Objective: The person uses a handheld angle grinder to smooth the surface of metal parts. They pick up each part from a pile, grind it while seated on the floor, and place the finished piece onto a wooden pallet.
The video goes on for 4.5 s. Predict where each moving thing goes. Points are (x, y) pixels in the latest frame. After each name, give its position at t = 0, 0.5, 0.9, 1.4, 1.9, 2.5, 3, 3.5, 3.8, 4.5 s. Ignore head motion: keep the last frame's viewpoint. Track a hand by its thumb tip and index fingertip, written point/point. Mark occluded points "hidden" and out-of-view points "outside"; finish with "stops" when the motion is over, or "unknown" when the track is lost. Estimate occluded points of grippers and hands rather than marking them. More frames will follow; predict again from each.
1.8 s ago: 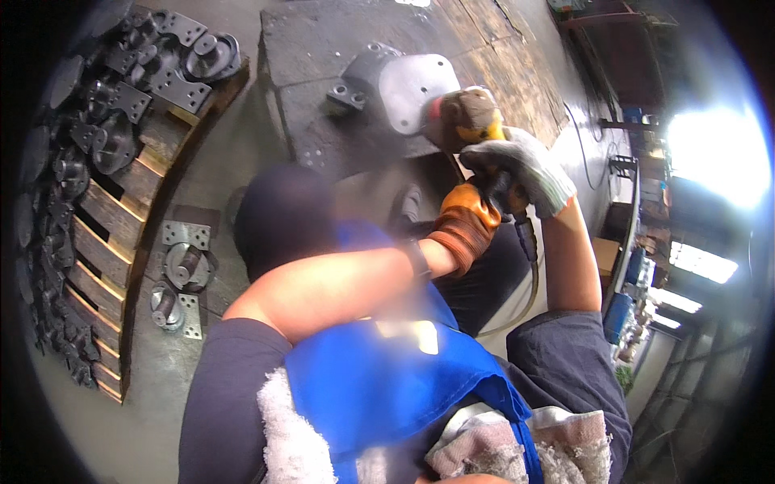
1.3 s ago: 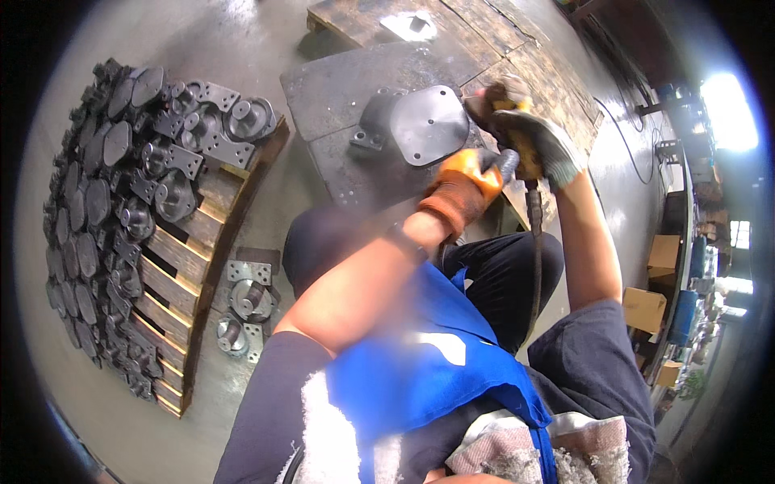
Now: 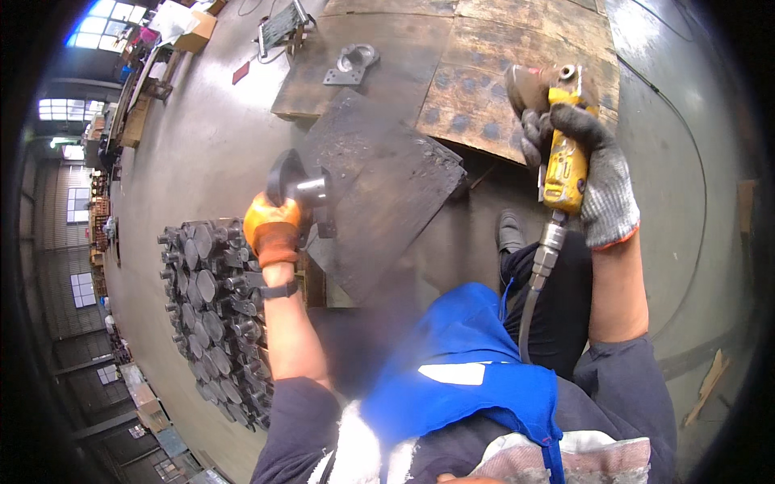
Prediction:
yellow pneumatic angle grinder: (564, 139) (569, 103) (575, 114) (562, 116) (465, 156) (480, 132) (476, 127) (492, 116) (490, 119) (500, 112)
metal flanged part with shaft and drilled plate: (304, 192) (339, 94) (412, 67) (386, 49) stops
metal flanged part with shaft and drilled plate: (358, 385) (358, 385) (358, 385) (358, 385) (358, 385) (358, 385) (370, 385) (366, 385) (391, 397) (400, 389)
left hand: (290, 185)/(276, 195) (312, 88)/(295, 85) (387, 63)/(379, 53) (198, 134)/(189, 135) (288, 390)/(288, 394) (425, 435)/(434, 437) (357, 388)/(361, 394) (369, 390)/(359, 394) (404, 391)/(391, 389) (410, 388)/(403, 383)
right hand: (565, 111)/(551, 110) (574, 82)/(551, 80) (578, 102)/(560, 100) (564, 96)/(539, 92) (447, 134)/(440, 139) (443, 121)/(442, 119) (454, 117)/(449, 117) (464, 108)/(461, 109) (465, 113)/(458, 109) (476, 103)/(474, 108)

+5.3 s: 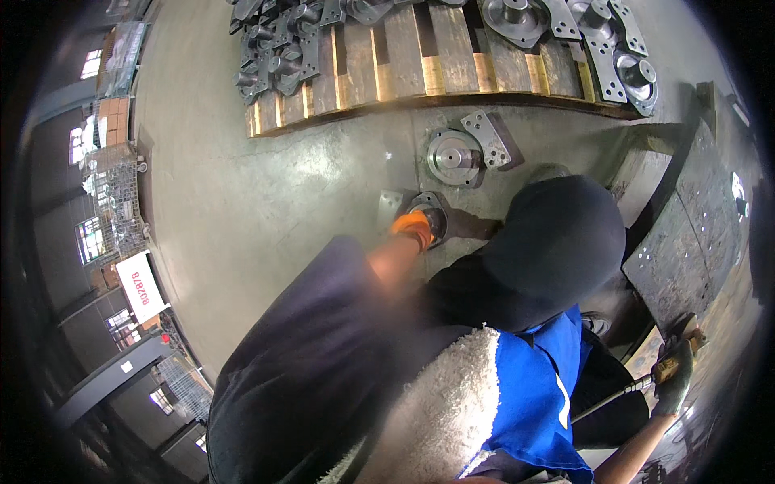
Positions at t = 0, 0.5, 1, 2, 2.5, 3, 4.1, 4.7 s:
yellow pneumatic angle grinder: (676, 353) (678, 360) (676, 360) (683, 348) (692, 366) (680, 380) (669, 403) (685, 391)
metal flanged part with shaft and drilled plate: (419, 214) (418, 217) (419, 217) (420, 209) (412, 214) (402, 211) (681, 244) (684, 242)
left hand: (431, 237)/(423, 222) (428, 233)/(423, 218) (434, 230)/(430, 216) (432, 224)/(425, 214) (430, 228)/(419, 214) (406, 215)/(394, 205) (672, 263)/(681, 252) (671, 391)/(676, 352)
right hand: (687, 350)/(681, 336) (686, 354)/(682, 342) (684, 360)/(682, 345) (692, 336)/(690, 326) (701, 366)/(712, 339) (695, 379)/(705, 352) (683, 401)/(700, 375) (692, 396)/(704, 368)

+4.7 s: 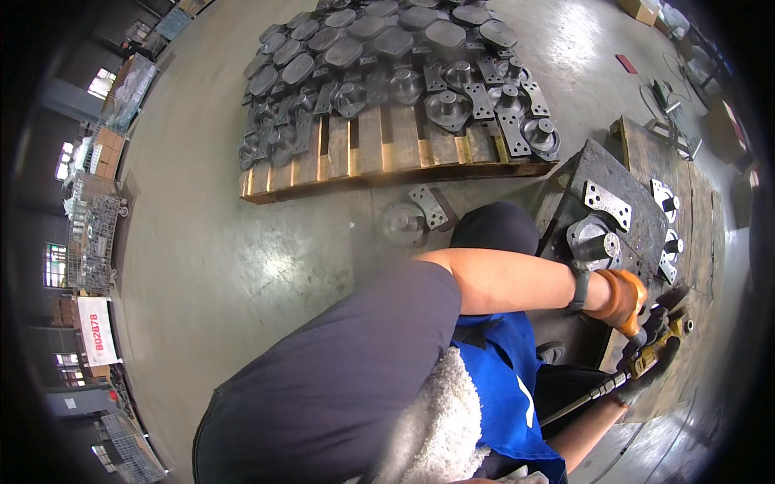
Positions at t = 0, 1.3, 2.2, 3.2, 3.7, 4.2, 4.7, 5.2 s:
yellow pneumatic angle grinder: (658, 345) (641, 326) (626, 280) (628, 277) (623, 292) (598, 303) (594, 291) (601, 299)
left hand: (635, 338)/(625, 312) (633, 343)/(638, 341) (614, 318)/(614, 310) (616, 322)/(618, 316) (616, 328)/(617, 325) (600, 317)/(582, 324) (587, 319)/(582, 317) (587, 332)/(582, 329)
right hand: (668, 342)/(667, 317) (636, 337)/(635, 319) (622, 283)/(614, 279) (618, 275)/(614, 273) (611, 292)/(605, 288) (587, 300)/(580, 297) (566, 298)/(572, 292) (589, 298)/(584, 294)

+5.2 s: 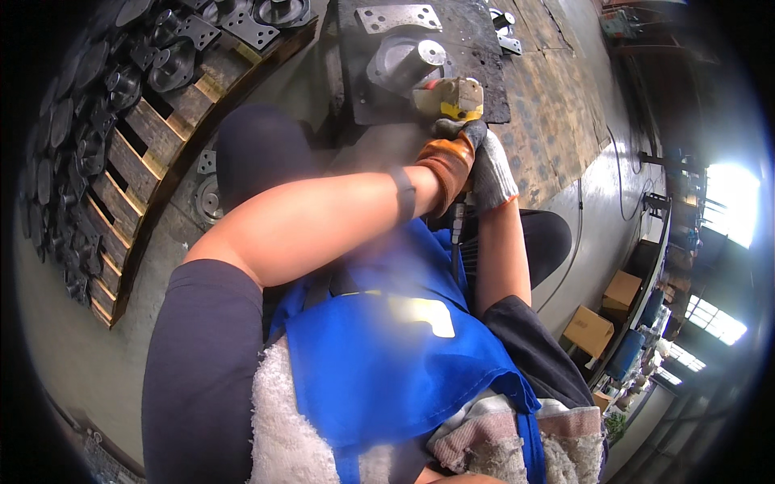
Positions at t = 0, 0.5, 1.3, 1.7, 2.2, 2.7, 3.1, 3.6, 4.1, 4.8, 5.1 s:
yellow pneumatic angle grinder: (460, 119) (468, 111) (456, 122) (437, 116) (452, 123) (456, 124) (474, 108) (477, 100) (483, 100) (480, 86) (473, 90)
left hand: (469, 159)/(460, 157) (486, 132)/(476, 134) (469, 156)/(463, 153) (422, 163)/(419, 154) (442, 172)/(438, 161) (461, 159)/(454, 153) (477, 157)/(475, 144) (497, 127)/(496, 118) (494, 138)/(489, 132) (494, 125)/(491, 112) (485, 131)/(480, 130)
right hand: (447, 128)/(438, 126) (472, 114)/(456, 111) (453, 132)/(437, 131) (425, 131)/(410, 125) (424, 152)/(417, 138) (437, 143)/(430, 137) (464, 124)/(458, 119) (470, 119)/(466, 113) (476, 113)/(472, 107) (477, 101)/(475, 96) (464, 112)/(464, 103)

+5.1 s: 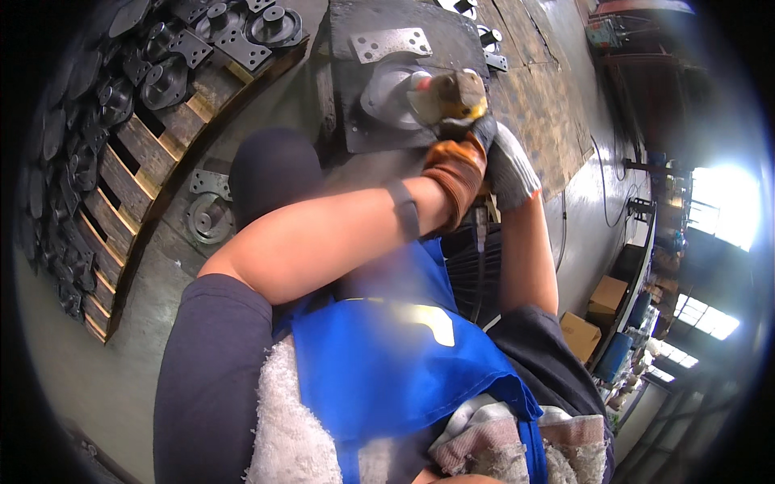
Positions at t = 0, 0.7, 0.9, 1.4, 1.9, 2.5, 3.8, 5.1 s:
yellow pneumatic angle grinder: (463, 115) (442, 140) (465, 152) (471, 181) (454, 166) (441, 144) (456, 142) (450, 137)
left hand: (473, 154)/(467, 152) (458, 165)/(447, 160) (435, 164)/(439, 150) (355, 35)/(346, 34) (420, 168)/(427, 157) (425, 172)/(427, 159) (444, 184)/(437, 169) (461, 180)/(438, 164)
right hand: (454, 140)/(454, 131) (430, 150)/(421, 149) (475, 158)/(459, 147) (456, 187)/(452, 184) (445, 163)/(437, 163) (422, 161)/(419, 151) (434, 162)/(429, 151) (445, 151)/(436, 144)

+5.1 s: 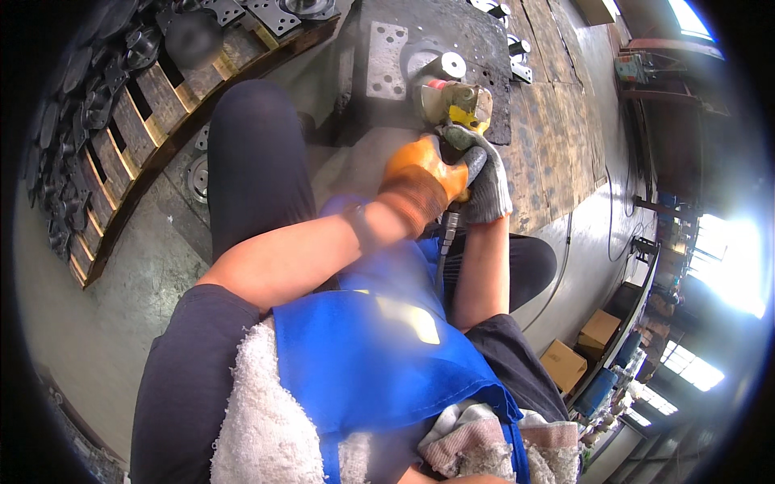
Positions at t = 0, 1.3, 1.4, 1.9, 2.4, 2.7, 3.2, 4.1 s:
yellow pneumatic angle grinder: (464, 125) (460, 113) (463, 111) (456, 108) (459, 113) (463, 123) (474, 127) (549, 159)
left hand: (468, 171)/(447, 152) (470, 150)/(447, 140) (473, 151)/(448, 141) (464, 145)/(446, 138) (468, 155)/(438, 145) (472, 163)/(448, 156) (467, 163)/(451, 153) (420, 88)/(361, 62)
right hand: (456, 137)/(447, 129) (467, 123)/(450, 113) (466, 121)/(448, 112) (460, 118)/(446, 109) unknown

